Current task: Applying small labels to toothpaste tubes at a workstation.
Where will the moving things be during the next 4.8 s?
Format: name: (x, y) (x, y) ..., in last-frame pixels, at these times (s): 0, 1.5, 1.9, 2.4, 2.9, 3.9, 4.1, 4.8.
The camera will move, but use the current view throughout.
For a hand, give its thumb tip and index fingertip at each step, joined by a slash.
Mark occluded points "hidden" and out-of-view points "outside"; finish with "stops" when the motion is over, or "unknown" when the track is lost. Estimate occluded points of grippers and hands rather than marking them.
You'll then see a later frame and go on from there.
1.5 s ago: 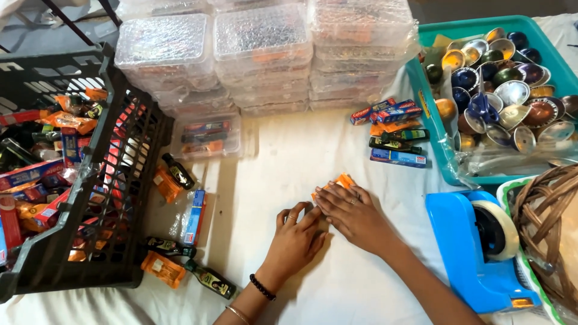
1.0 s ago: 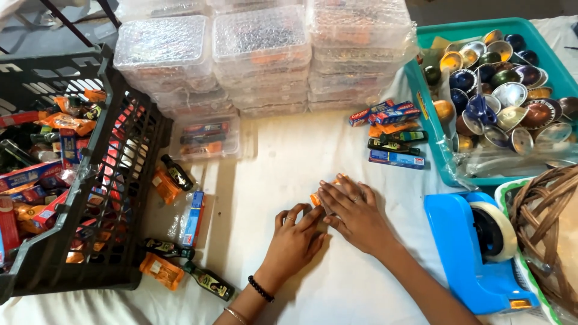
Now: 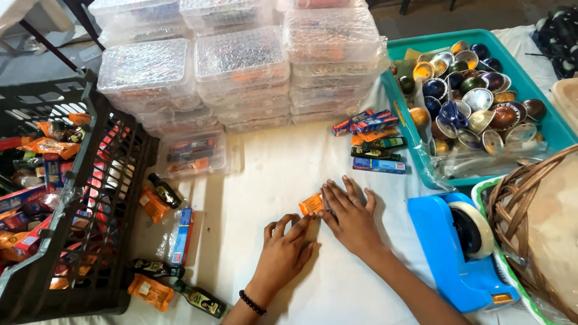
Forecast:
small orange packet: (313, 204) (324, 212) (312, 227) (308, 224) (305, 225) (339, 207) hidden hidden
left hand: (312, 246)/(309, 224) (307, 242)/(311, 216) (307, 238)/(296, 227) (290, 232)/(287, 232) (294, 236)/(287, 228) (305, 247)/(306, 237) (308, 247)/(313, 232) (309, 245)/(315, 231)
right hand: (323, 214)/(326, 187) (340, 208)/(336, 204) (335, 221)/(324, 216) (324, 225)/(319, 214) (325, 221)/(320, 214) (306, 242)/(293, 220) (320, 222)/(312, 201) (323, 233)/(313, 216)

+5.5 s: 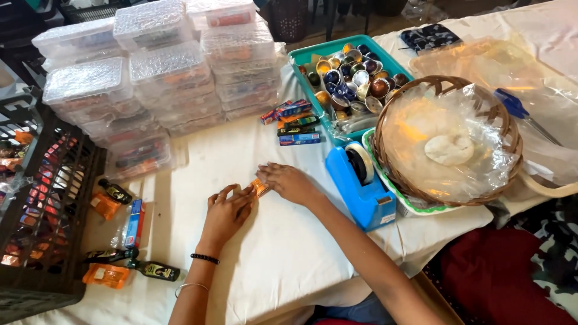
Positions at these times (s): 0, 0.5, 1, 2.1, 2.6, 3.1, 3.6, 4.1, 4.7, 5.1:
small orange packet: (260, 187) (260, 186) (263, 185) (262, 180) (269, 170) (262, 181) (262, 180) (268, 170) (260, 183) (265, 178)
left hand: (250, 206)/(253, 196) (250, 205)/(252, 197) (249, 205)/(253, 196) (250, 202)/(252, 193) (251, 207)/(252, 200) (252, 206)/(257, 193) (251, 205)/(256, 192) (250, 206)/(256, 193) (250, 205)/(255, 192) (265, 198)/(256, 196)
right hand: (268, 184)/(258, 174) (267, 186)/(257, 175) (283, 179)/(267, 175) (287, 170)/(273, 167) (263, 196)/(243, 188) (279, 175)/(262, 167) (280, 174)/(264, 165) (270, 188)/(254, 182) (279, 176)/(261, 173) (286, 173)/(271, 167)

